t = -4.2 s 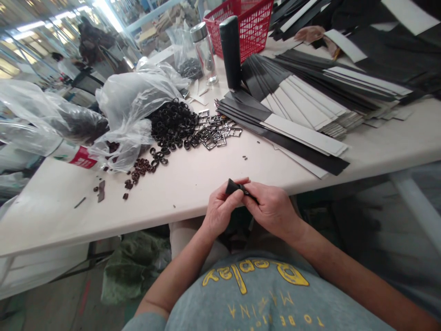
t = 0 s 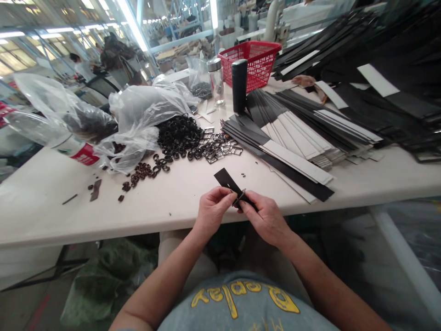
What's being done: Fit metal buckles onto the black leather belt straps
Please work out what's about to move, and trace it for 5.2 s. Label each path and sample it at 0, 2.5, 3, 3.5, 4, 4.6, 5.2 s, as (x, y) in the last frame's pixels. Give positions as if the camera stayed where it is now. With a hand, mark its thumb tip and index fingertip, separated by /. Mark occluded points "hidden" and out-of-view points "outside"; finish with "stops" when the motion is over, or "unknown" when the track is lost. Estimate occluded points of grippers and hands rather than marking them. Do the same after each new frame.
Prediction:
black leather belt strap: (241, 195) hidden hidden hidden hidden (257, 168) (263, 161)
metal buckle: (238, 198) hidden hidden hidden hidden (261, 177) (266, 174)
right hand: (241, 202)/(238, 207) (281, 244)/(278, 227) unknown

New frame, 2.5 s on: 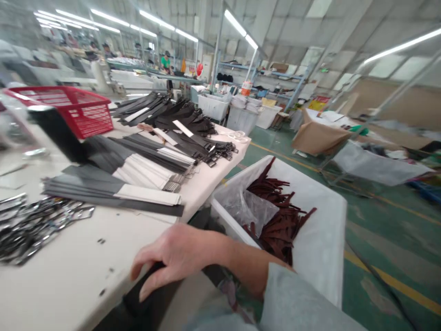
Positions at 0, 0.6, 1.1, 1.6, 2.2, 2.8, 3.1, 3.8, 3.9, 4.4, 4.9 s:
black leather belt strap: hidden hidden hidden hidden (98, 230) (106, 217) (103, 221) (105, 224) (106, 221) (102, 222) (101, 225)
metal buckle: hidden hidden hidden hidden (107, 237) (116, 229) (113, 233) (113, 232) (114, 232) (112, 235) (110, 236)

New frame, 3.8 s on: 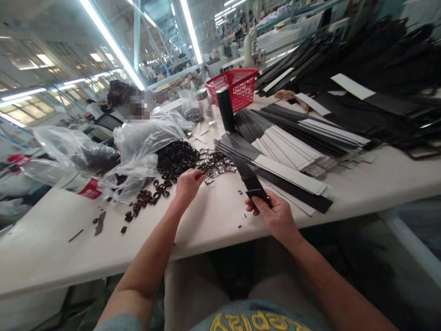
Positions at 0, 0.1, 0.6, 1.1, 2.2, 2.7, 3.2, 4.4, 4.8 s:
black leather belt strap: (253, 184) (254, 182) (251, 182) (251, 184) (245, 188) (247, 186) (245, 187) (241, 189) (240, 190)
metal buckle: (257, 193) (258, 193) (256, 195) (255, 195) (251, 199) (253, 197) (249, 197) stops
small black keeper loop: hidden hidden hidden (182, 178) (235, 196) (239, 196) (238, 192) (242, 195) (242, 196)
left hand: (204, 176)/(204, 176) (199, 177)/(200, 177) (183, 180)/(185, 179) (184, 180)/(186, 181) (238, 194)/(239, 202) (240, 200)/(243, 194) (236, 192)/(237, 189) (241, 200)/(242, 190) (243, 201)/(243, 191)
right hand: (251, 195)/(249, 199) (252, 195)/(251, 198) (249, 196)/(249, 198) (248, 196)/(248, 198) (248, 202)/(242, 201) (249, 200)/(245, 200) (244, 201)/(245, 205) (241, 204)/(243, 208) (241, 204)/(243, 208)

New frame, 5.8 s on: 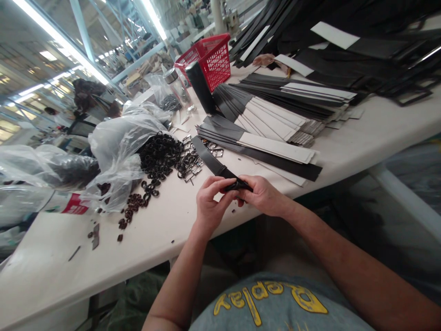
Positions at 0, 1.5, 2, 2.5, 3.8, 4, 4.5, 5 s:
black leather belt strap: (228, 177) (221, 179) (224, 185) (222, 187) hidden hidden hidden hidden
metal buckle: (238, 185) (239, 188) (243, 193) (252, 197) hidden hidden hidden hidden
small black keeper loop: (231, 186) (229, 184) (234, 190) (238, 192) hidden hidden hidden hidden
black strap with white patch: (251, 140) (251, 140) (251, 140) (251, 140) (242, 139) (241, 136) (244, 180) (239, 224)
left hand: (234, 191)/(234, 181) (221, 179)/(231, 173) (231, 189)/(236, 179) (240, 192)/(241, 183) (243, 194)/(248, 185) (243, 194)/(248, 185) (205, 161)/(210, 159) (231, 234)/(239, 225)
right hand: (232, 191)/(233, 193) (232, 190)/(234, 195) (235, 191)/(235, 198) (246, 186)/(241, 191) (258, 143)/(264, 137) (260, 138)/(266, 132) (286, 196)/(286, 183) (283, 226)/(265, 206)

